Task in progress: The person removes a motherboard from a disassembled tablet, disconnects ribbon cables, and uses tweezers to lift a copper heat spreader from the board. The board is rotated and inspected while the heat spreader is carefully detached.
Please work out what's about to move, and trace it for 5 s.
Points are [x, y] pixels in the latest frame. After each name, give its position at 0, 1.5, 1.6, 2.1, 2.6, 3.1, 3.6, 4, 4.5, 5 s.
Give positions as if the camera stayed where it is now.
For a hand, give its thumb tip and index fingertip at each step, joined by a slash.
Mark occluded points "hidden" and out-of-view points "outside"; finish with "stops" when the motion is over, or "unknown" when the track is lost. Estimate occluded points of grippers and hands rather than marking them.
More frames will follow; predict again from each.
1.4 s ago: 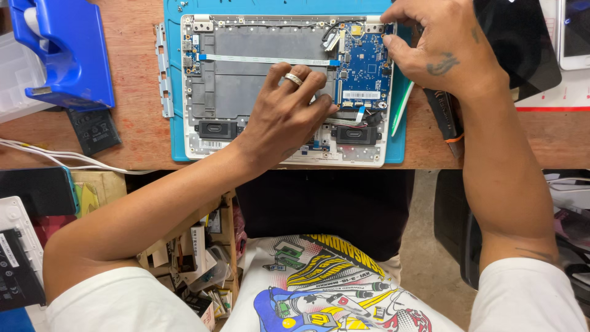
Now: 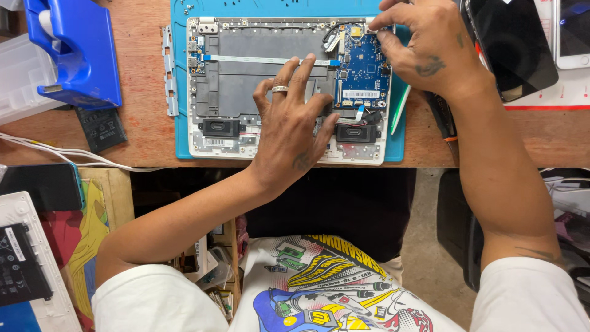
left hand: [336, 118]/[327, 108] [341, 116]/[332, 107] [342, 115]/[331, 110] [343, 111]/[330, 110] [343, 113]/[333, 110] [342, 113]/[334, 110] [345, 113]/[338, 111] [355, 110]/[342, 114] stops
right hand: [384, 30]/[376, 26] [372, 24]/[375, 29] [374, 25]/[372, 28] [370, 20]/[372, 28] [369, 20]/[373, 29] [367, 21]/[371, 29] [368, 16]/[371, 19] [367, 23]/[371, 24] [375, 23]/[380, 23] [374, 36]/[380, 33]

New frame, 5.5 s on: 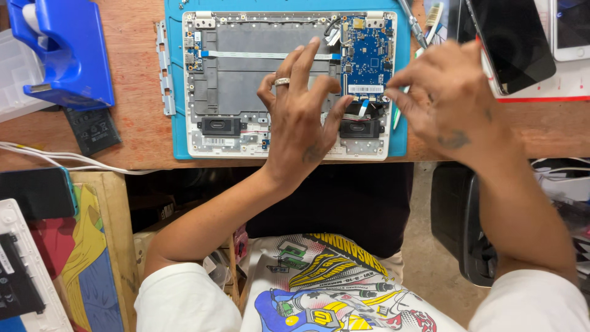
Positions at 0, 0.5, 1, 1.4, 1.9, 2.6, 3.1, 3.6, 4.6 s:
left hand: [348, 100]/[335, 93] [363, 112]/[371, 88] [359, 122]/[368, 105] [361, 127]/[364, 107] [368, 114]/[361, 108] [358, 107]/[358, 104] [348, 114]/[362, 105] [355, 116]/[364, 104] [347, 114]/[362, 103]
right hand: [393, 100]/[400, 90] [378, 109]/[383, 101] [377, 112]/[381, 101] [375, 112]/[379, 103] stops

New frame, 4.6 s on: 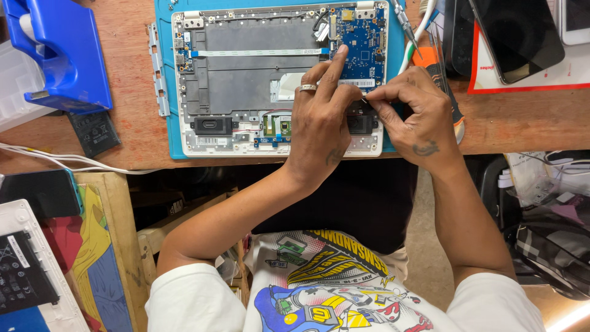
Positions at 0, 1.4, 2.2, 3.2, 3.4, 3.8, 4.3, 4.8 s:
left hand: [342, 108]/[356, 96] [344, 101]/[346, 80] stops
right hand: [371, 103]/[372, 97] [357, 104]/[360, 97] [359, 104]/[362, 96] [372, 105]/[372, 95] [371, 104]/[372, 98] [371, 102]/[372, 95] [360, 106]/[360, 96] [360, 107]/[363, 98]

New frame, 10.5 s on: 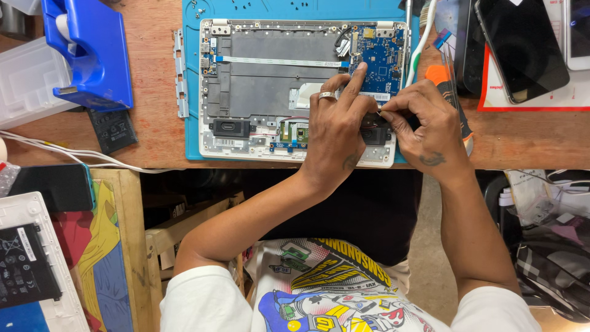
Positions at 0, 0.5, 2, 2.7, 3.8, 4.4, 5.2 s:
left hand: [352, 123]/[369, 112] [351, 123]/[369, 113] [351, 125]/[370, 114] [355, 116]/[372, 96] [355, 116]/[374, 94] [354, 125]/[372, 115] [354, 127]/[374, 112]

